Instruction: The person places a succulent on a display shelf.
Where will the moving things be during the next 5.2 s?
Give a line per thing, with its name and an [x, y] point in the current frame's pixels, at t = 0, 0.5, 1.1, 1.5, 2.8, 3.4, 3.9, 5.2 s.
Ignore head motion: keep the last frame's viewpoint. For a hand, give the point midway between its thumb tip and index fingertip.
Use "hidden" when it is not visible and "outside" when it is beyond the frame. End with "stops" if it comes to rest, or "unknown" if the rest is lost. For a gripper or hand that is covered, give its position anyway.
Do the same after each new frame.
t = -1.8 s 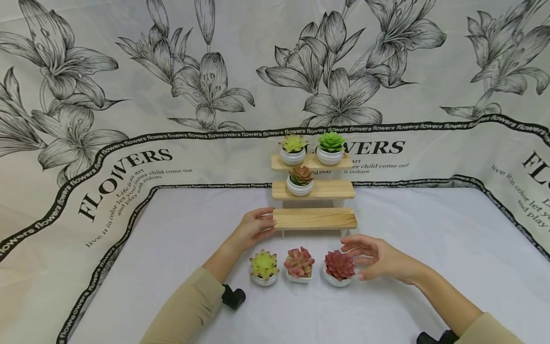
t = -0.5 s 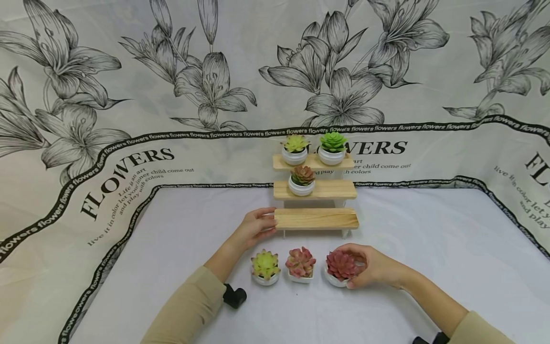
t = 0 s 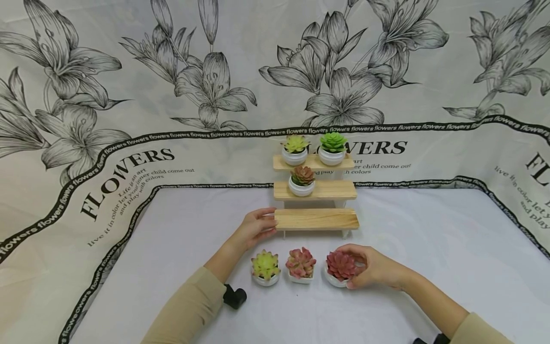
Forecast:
dark red succulent in round white pot: [340, 269] [341, 268] [343, 256] [349, 238] [350, 194] [343, 184] [340, 181] [339, 180]
right hand: [347, 268] [348, 265] [352, 253] [358, 236] [358, 194] [351, 181] [348, 179] [364, 183]

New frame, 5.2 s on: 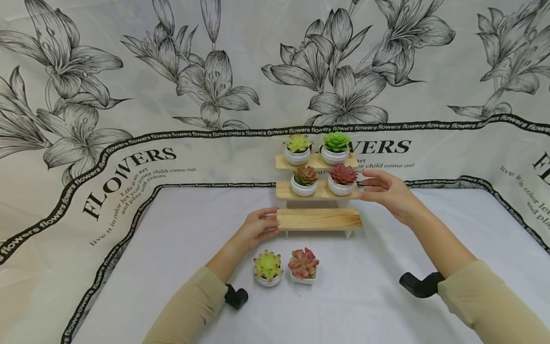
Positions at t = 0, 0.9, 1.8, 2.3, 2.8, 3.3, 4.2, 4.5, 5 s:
pink succulent in angular white pot: [303, 266] [303, 266] [303, 266] [303, 266] [303, 265] [306, 262] [318, 234] [314, 221] [307, 213]
right hand: [367, 182] [363, 222] [331, 258] [315, 265] [312, 266] [314, 264] [328, 233] [325, 221] [318, 211]

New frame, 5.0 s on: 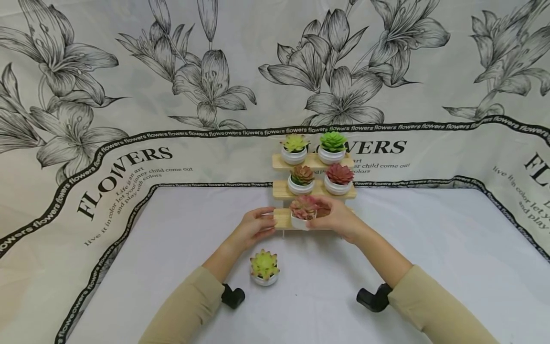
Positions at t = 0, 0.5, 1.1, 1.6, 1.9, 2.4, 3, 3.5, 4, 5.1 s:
right hand: [314, 211] [312, 210] [313, 208] [324, 211] [332, 218] [332, 235] [303, 258] [284, 261] [276, 266] [277, 269]

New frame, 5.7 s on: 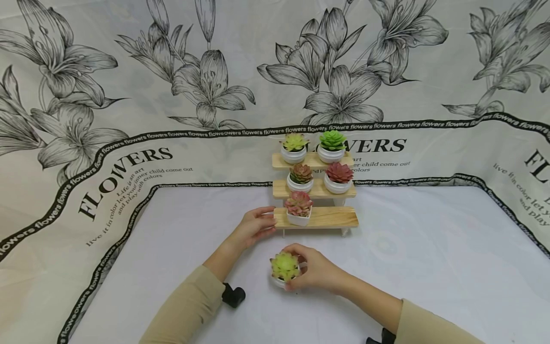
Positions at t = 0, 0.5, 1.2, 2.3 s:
yellow-green red-tipped succulent in round white pot: [284, 269] [298, 266] [319, 252] [336, 219]
right hand: [290, 269] [304, 265] [323, 251] [342, 216]

